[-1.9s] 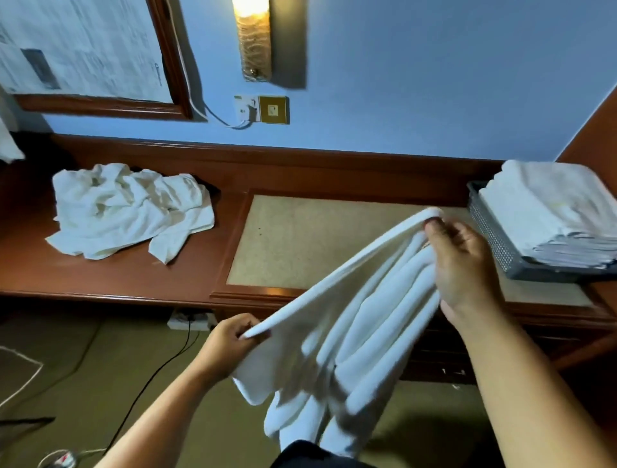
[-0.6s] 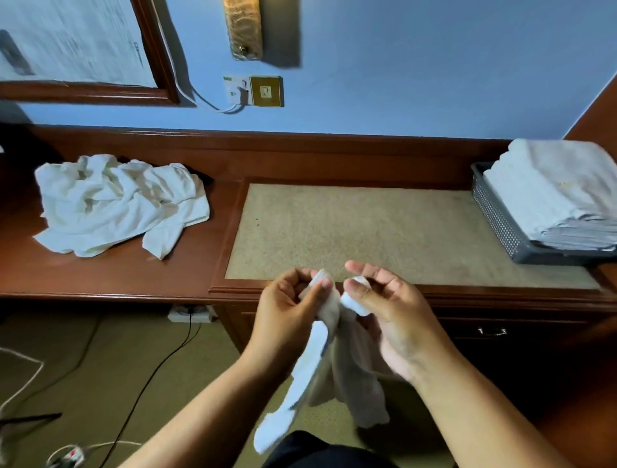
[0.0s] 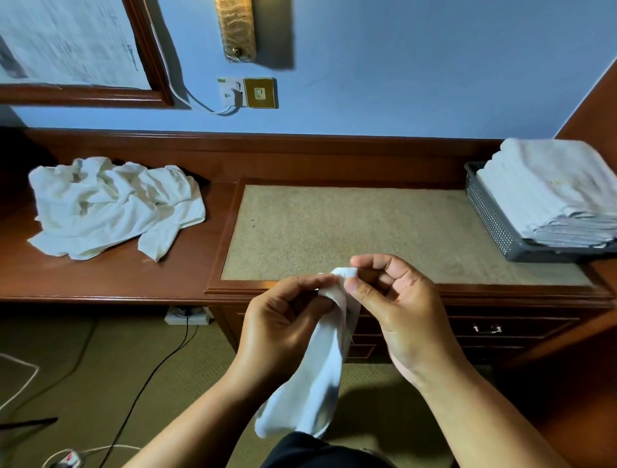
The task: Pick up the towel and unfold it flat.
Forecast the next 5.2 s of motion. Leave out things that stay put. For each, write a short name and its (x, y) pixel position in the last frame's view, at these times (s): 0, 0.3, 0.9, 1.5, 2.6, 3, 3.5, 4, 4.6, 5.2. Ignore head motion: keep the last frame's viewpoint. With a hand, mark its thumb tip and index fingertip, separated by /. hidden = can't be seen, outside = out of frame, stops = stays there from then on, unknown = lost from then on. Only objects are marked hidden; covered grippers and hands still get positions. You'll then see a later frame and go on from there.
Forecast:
white hotel towel: (316, 371) (318, 372) (346, 363) (309, 343) (327, 369) (351, 354) (362, 348) (344, 363) (330, 374) (342, 360)
left hand: (325, 301)/(332, 282) (326, 290)/(325, 283) (354, 273)/(353, 279) (330, 222)/(324, 234) (358, 240)/(373, 236) (353, 294)/(349, 293) (334, 296)/(332, 290) (358, 296)/(364, 286) (336, 289)/(340, 292) (358, 305)/(351, 314)
right hand: (346, 283)/(351, 262) (339, 284)/(345, 271) (369, 295)/(371, 285) (331, 333)/(322, 320) (362, 292)/(359, 295) (395, 272)/(386, 282) (398, 271)/(395, 282) (386, 286)/(374, 282) (357, 288)/(374, 305) (394, 279)/(396, 291)

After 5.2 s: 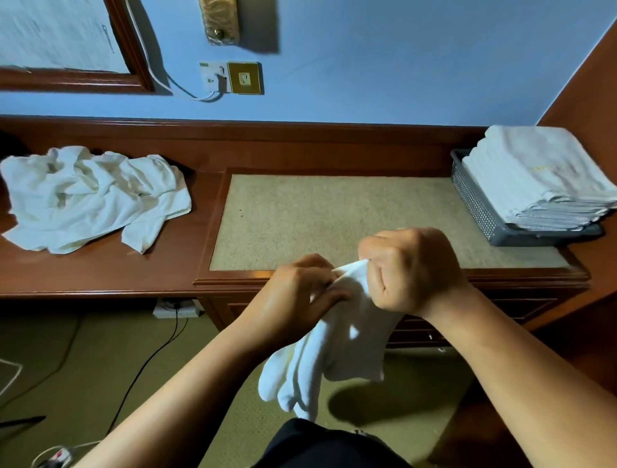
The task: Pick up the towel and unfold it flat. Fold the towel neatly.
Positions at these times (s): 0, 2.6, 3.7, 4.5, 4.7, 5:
white hotel towel: (333, 343) (339, 209) (331, 219) (317, 217) (318, 223) (321, 230)
left hand: (348, 289)/(340, 297) (232, 137)/(230, 140) (231, 270)/(226, 275) (215, 284)/(212, 286) (221, 273)/(219, 266) (277, 261)/(282, 255)
right hand: (382, 261)/(385, 273) (439, 140)/(441, 140) (285, 267)/(277, 257) (278, 273)/(269, 257) (292, 277)/(289, 257) (340, 280)/(344, 262)

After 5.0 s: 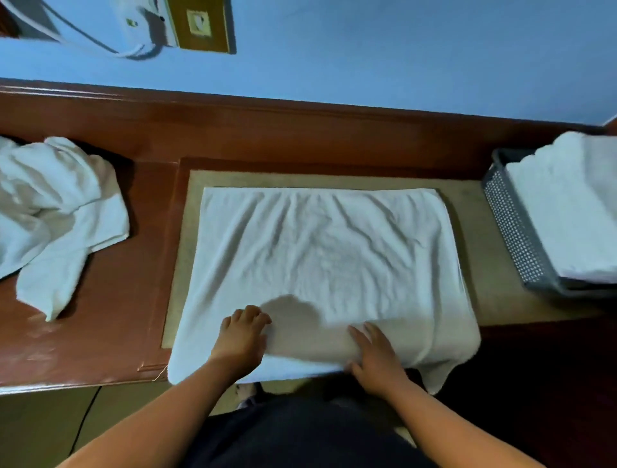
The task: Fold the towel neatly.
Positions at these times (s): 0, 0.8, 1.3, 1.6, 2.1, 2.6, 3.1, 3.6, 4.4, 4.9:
white hotel towel: (323, 280) (349, 275) (361, 272) (367, 271) (364, 272) (366, 276) (353, 281) (353, 275) (293, 254) (356, 279)
left hand: (262, 334)/(269, 319) (413, 347)/(414, 326) (419, 343)/(414, 325) (420, 344)/(414, 325) (427, 348)/(422, 328) (423, 352)/(422, 330) (381, 344)/(379, 322) (224, 363)/(200, 341) (201, 370)/(197, 363) (289, 391)/(283, 386)
right hand: (349, 360)/(353, 324) (475, 349)/(480, 339) (479, 338)/(486, 334) (508, 336)/(514, 335) (486, 357)/(488, 353) (494, 341)/(499, 338) (484, 311)/(485, 307) (346, 314)/(337, 299) (210, 322)/(200, 327) (330, 281)/(316, 283)

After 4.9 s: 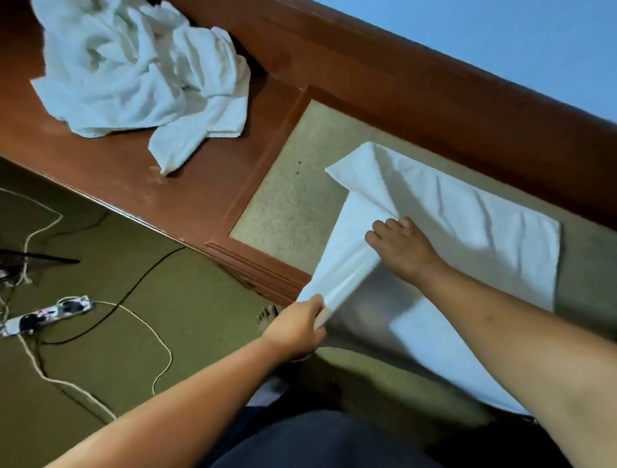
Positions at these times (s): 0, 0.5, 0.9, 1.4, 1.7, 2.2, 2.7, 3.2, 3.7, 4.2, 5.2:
white hotel towel: (434, 261) (463, 296) (461, 307) (452, 316) (453, 319) (471, 296) (472, 270) (453, 259) (459, 270) (462, 280) (462, 289)
left hand: (319, 325)/(316, 318) (358, 346)/(327, 323) (359, 377)/(348, 367) (333, 382)/(324, 390) (338, 398)/(323, 398) (346, 355)/(348, 329) (391, 270)/(393, 236) (428, 200)/(419, 163) (420, 273)/(418, 237) (420, 324)/(421, 287) (392, 336)/(385, 329)
right hand: (402, 252)/(388, 248) (491, 396)/(488, 370) (430, 382)/(434, 379) (427, 402)/(421, 406) (427, 422)/(428, 433) (429, 378)/(432, 354) (424, 283)/(442, 257) (443, 196)/(470, 183) (469, 264)/(489, 251) (522, 349)/(548, 360) (469, 369)/(475, 366)

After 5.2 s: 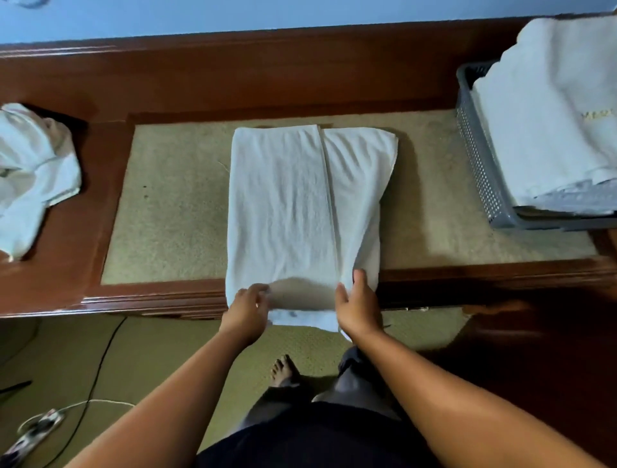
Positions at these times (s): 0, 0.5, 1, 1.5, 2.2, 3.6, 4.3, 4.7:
white hotel towel: (307, 222) (281, 231) (279, 227) (283, 211) (284, 211) (278, 280) (291, 384) (282, 288)
left hand: (267, 294)/(267, 291) (255, 303)/(255, 307) (258, 307)/(253, 293) (285, 232)/(282, 210) (266, 150)/(231, 139) (254, 396)/(250, 382) outside (245, 283)/(245, 291)
right hand: (339, 286)/(348, 280) (324, 344)/(324, 319) (324, 308)/(333, 293) (310, 234)/(321, 213) (301, 142)/(320, 121) (325, 382)/(328, 387) outside (346, 260)/(337, 264)

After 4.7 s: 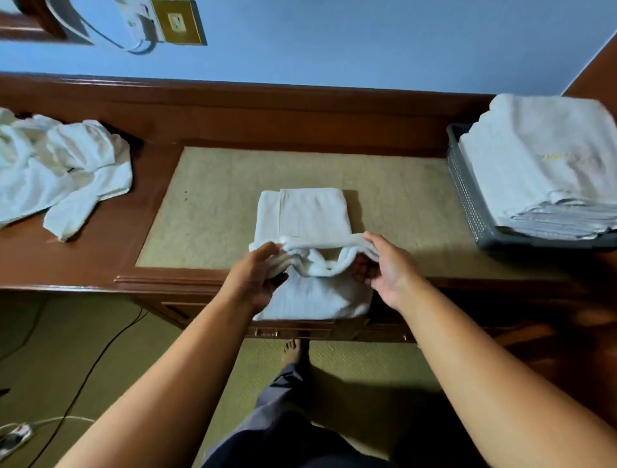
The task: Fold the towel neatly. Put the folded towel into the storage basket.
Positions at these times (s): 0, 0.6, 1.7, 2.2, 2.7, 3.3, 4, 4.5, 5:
white hotel towel: (308, 253) (302, 212) (293, 85) (295, 174) (296, 181) (344, 129) (608, 114) outside (599, 125)
left hand: (279, 247)/(280, 251) (277, 188)/(280, 197) (251, 132)/(253, 119) (256, 213)/(248, 219) (259, 226)/(249, 222) (306, 138)/(315, 147) (583, 144)/(583, 140) (582, 124)/(563, 82) (566, 130)/(565, 108)
right hand: (361, 233)/(354, 238) (335, 178)/(327, 189) (347, 148)/(350, 136) (330, 220)/(339, 220) (328, 227)/(341, 222) (377, 157)/(371, 163) outside outside (593, 140)/(615, 131)

